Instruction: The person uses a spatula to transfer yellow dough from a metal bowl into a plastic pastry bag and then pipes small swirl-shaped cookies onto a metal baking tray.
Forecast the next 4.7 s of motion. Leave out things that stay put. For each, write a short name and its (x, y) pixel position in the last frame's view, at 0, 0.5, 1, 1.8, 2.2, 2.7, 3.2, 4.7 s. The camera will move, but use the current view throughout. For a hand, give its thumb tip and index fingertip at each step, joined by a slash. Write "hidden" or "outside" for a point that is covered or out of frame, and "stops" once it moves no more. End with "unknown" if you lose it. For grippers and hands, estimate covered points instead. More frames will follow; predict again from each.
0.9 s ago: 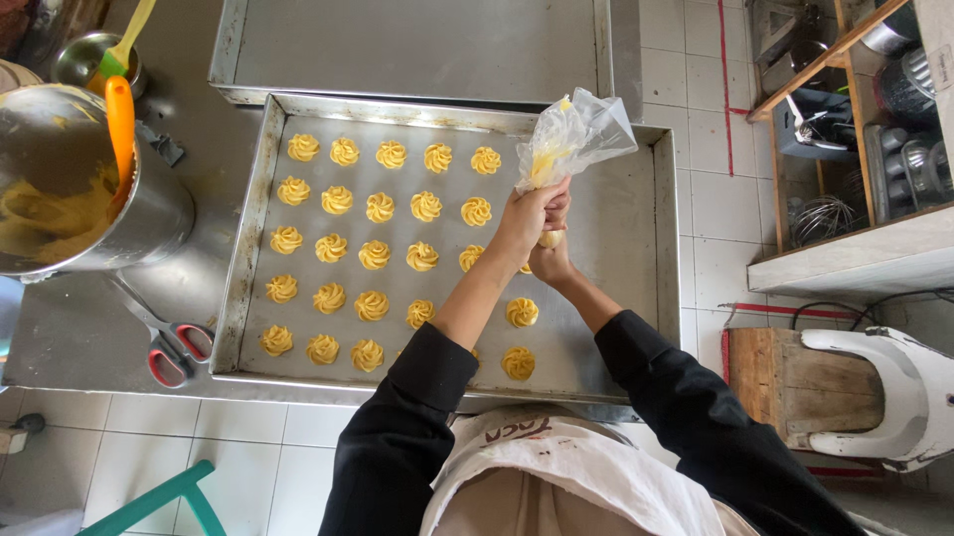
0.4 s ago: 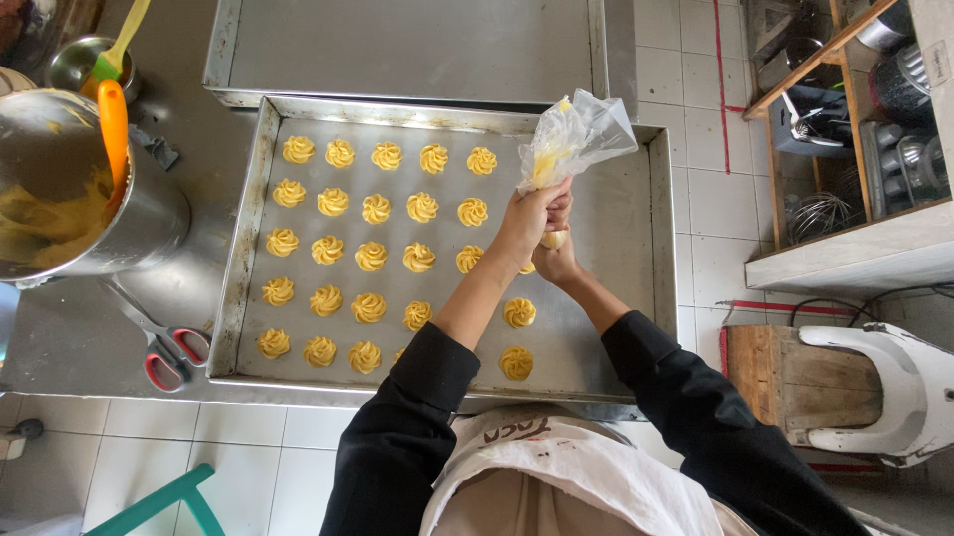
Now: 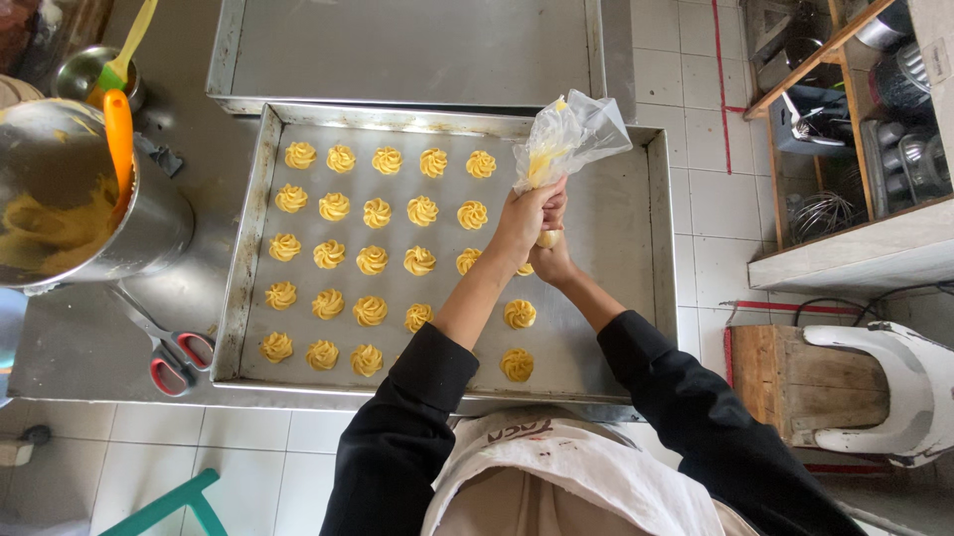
clear plastic pastry bag with yellow dough: (550, 167) (647, 151) (670, 254) (614, 230) (633, 146) (561, 140) (556, 138) (553, 135)
left hand: (564, 176)/(546, 199) (691, 203)/(684, 153) (676, 289)/(690, 305) (604, 274)/(616, 266) (647, 151)/(626, 179) (574, 134)/(575, 166) (566, 133)/(564, 161) (563, 128)/(559, 159)
right hand: (523, 234)/(518, 215) (630, 232)/(574, 202) (666, 325)/(632, 345) (645, 313)/(628, 314) (553, 155)/(551, 172) (538, 199)/(536, 190) (534, 201)/(533, 192) (538, 192)/(542, 185)

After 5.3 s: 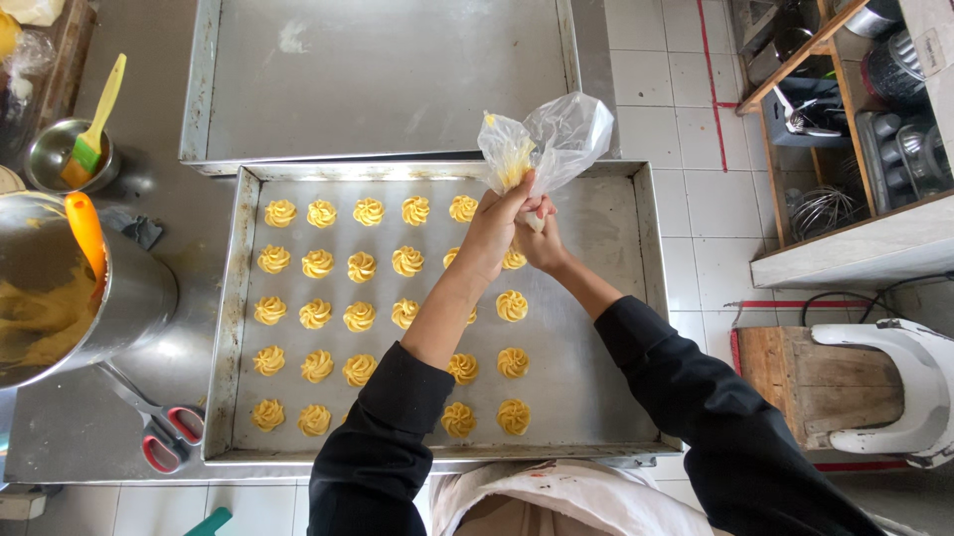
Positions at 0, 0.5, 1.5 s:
clear plastic pastry bag with yellow dough: (526, 165) (542, 127) (524, 128)
left hand: (531, 172)/(537, 193) (550, 125)/(550, 155) (527, 121)/(532, 152)
right hand: (516, 217)/(522, 208) (524, 176)/(526, 174) (528, 181)/(527, 181)

